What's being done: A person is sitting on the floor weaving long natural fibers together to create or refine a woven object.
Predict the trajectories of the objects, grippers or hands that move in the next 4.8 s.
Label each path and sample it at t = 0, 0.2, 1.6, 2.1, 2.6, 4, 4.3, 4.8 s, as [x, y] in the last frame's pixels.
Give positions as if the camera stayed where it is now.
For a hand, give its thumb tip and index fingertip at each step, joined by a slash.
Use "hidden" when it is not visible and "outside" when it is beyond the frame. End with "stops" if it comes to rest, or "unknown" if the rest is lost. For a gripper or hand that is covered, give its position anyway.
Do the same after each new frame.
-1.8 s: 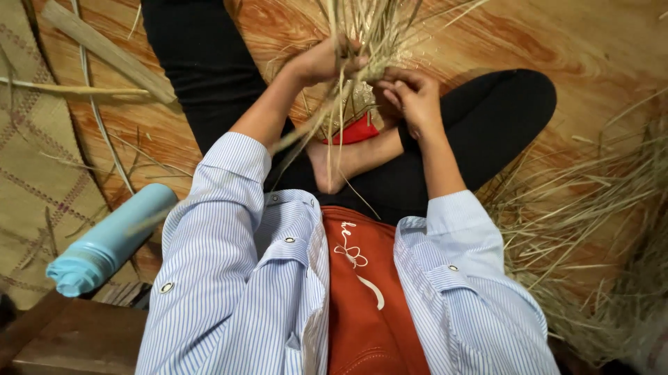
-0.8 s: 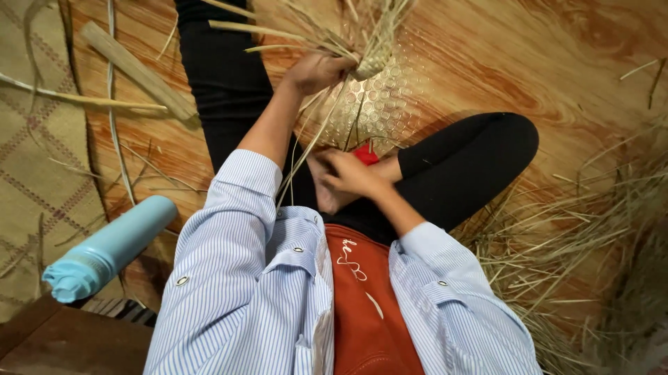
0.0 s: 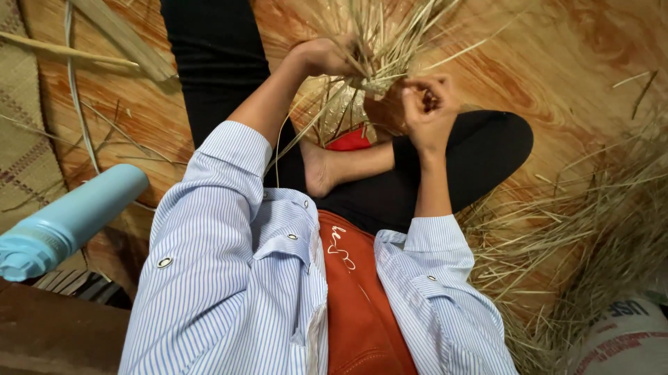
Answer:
small woven basket with long loose fibers: [378, 77] [380, 79] [382, 76] [382, 76] [384, 79] [384, 82] [387, 82] [388, 87]
left hand: [363, 78]/[367, 74] [369, 80]/[370, 77] [381, 70]/[376, 85] [374, 80]/[372, 84] [381, 85]/[378, 91] [382, 90]/[382, 91] [380, 96]/[382, 91] [383, 97]/[386, 94]
right hand: [408, 92]/[407, 86] [395, 93]/[395, 85] [395, 90]/[398, 85] [394, 95]/[396, 87] [395, 97]/[393, 77] [396, 91]/[397, 86] [403, 93]/[402, 82] [403, 102]/[400, 94]

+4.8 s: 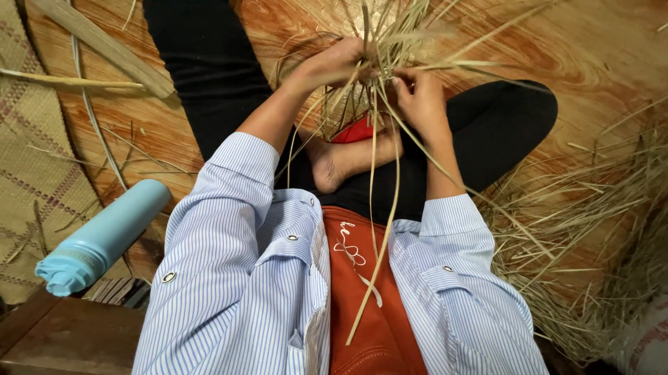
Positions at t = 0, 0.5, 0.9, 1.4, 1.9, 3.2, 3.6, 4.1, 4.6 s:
left hand: [377, 80]/[381, 77] [377, 77]/[377, 74] [376, 77]/[377, 82] [374, 74]/[370, 69] [380, 75]/[375, 76] [379, 80]/[379, 77] [381, 83]/[381, 80] [384, 78]/[380, 61] [388, 74]/[383, 76]
right hand: [399, 83]/[397, 74] [400, 88]/[389, 77] [387, 66]/[388, 65] [393, 104]/[386, 94] [395, 72]/[394, 67] [391, 80]/[393, 75] [392, 78]/[394, 75] [382, 81]/[389, 80] [385, 75]/[393, 81]

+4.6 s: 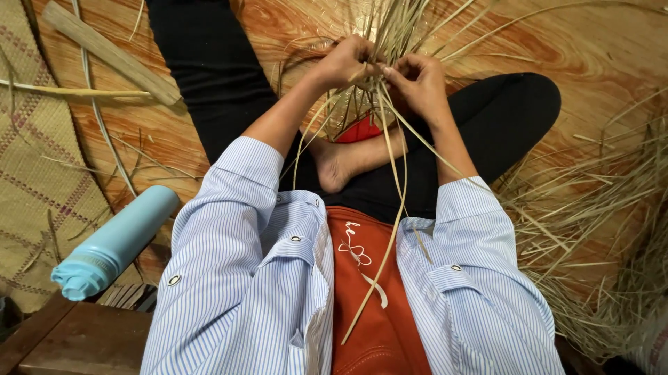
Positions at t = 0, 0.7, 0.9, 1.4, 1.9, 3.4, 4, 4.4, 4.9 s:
small woven basket with long loose fibers: [380, 68] [383, 70] [385, 70] [381, 70] [387, 73] [367, 71] [383, 63] [375, 23] [371, 16]
left hand: [387, 71]/[382, 74] [375, 71]/[379, 66] [382, 77]/[384, 75] [396, 72]/[386, 66] [375, 70]/[380, 67] [355, 65]/[349, 63] [366, 59]/[372, 59] [353, 33]/[371, 25] [350, 30]/[360, 26]
right hand: [384, 72]/[393, 78] [398, 66]/[407, 72] [400, 67]/[407, 73] [392, 76]/[400, 80] [406, 95]/[406, 88] [405, 83]/[405, 76] [377, 88]/[409, 64] [396, 91]/[415, 64] [379, 93]/[388, 56]

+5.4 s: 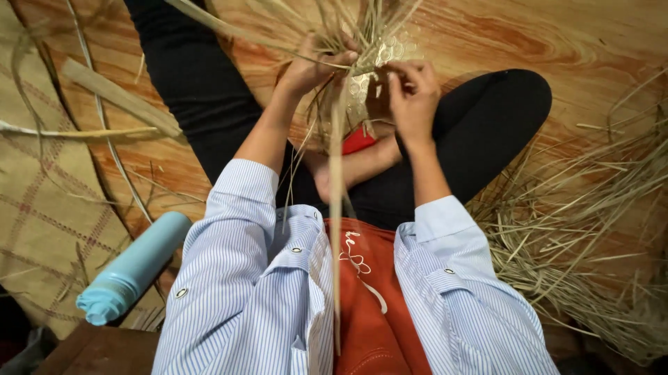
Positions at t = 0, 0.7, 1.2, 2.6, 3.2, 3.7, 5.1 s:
small woven basket with long loose fibers: [362, 63] [357, 74] [358, 76] [360, 78] [356, 81] [357, 82] [352, 73]
left hand: [354, 59]/[355, 52] [356, 74]/[357, 69] [354, 77]/[357, 71] [355, 80]/[358, 79] [353, 83]/[354, 78] [357, 82]/[356, 76] [356, 74]/[359, 73]
right hand: [391, 77]/[387, 65] [374, 78]/[373, 63] [377, 81]/[378, 71] [374, 92]/[373, 82] [356, 108]/[357, 100] [372, 97]/[371, 94] [367, 84]/[365, 69]

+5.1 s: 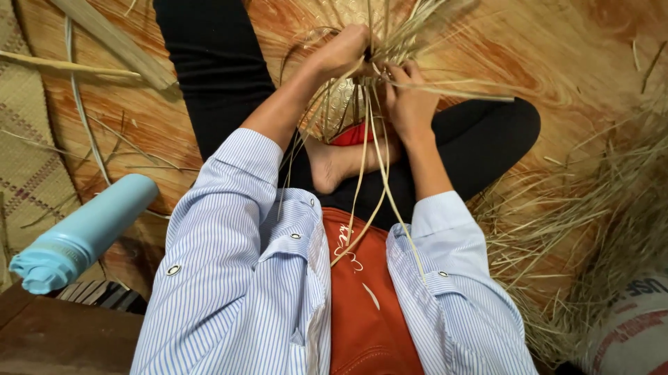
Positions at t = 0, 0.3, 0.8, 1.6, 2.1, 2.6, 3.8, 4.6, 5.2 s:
left hand: [375, 70]/[379, 69] [377, 64]/[380, 70] [380, 46]/[376, 64] [377, 71]/[374, 74] [379, 72]/[375, 65] [372, 78]/[368, 72] [375, 81]/[378, 72] [376, 72]/[369, 67] [385, 65]/[375, 62]
right hand: [388, 82]/[390, 67] [385, 78]/[390, 71] [396, 74]/[401, 61] [393, 78]/[396, 70] [388, 85]/[385, 89] [381, 93]/[383, 90] [393, 84]/[387, 84] [381, 88]/[380, 81] [396, 78]/[395, 75]

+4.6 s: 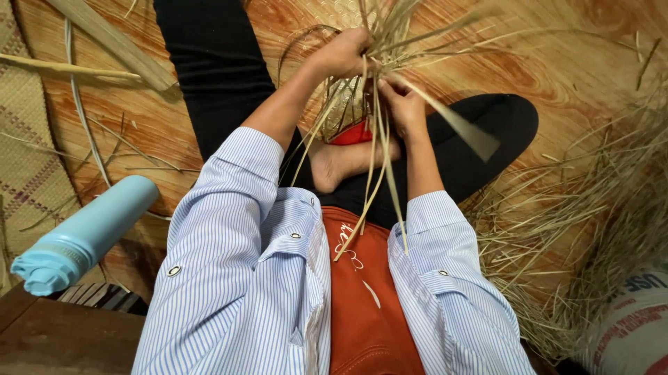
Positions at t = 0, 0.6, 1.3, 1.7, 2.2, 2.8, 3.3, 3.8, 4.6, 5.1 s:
right hand: [381, 86]/[379, 79] [396, 75]/[395, 72] [389, 75]/[390, 74] [393, 74]/[399, 66] [392, 78]/[389, 70] [394, 73]/[394, 66] [389, 75]/[394, 80] [383, 77]/[379, 87] [392, 79]/[393, 77] [387, 76]/[386, 66]

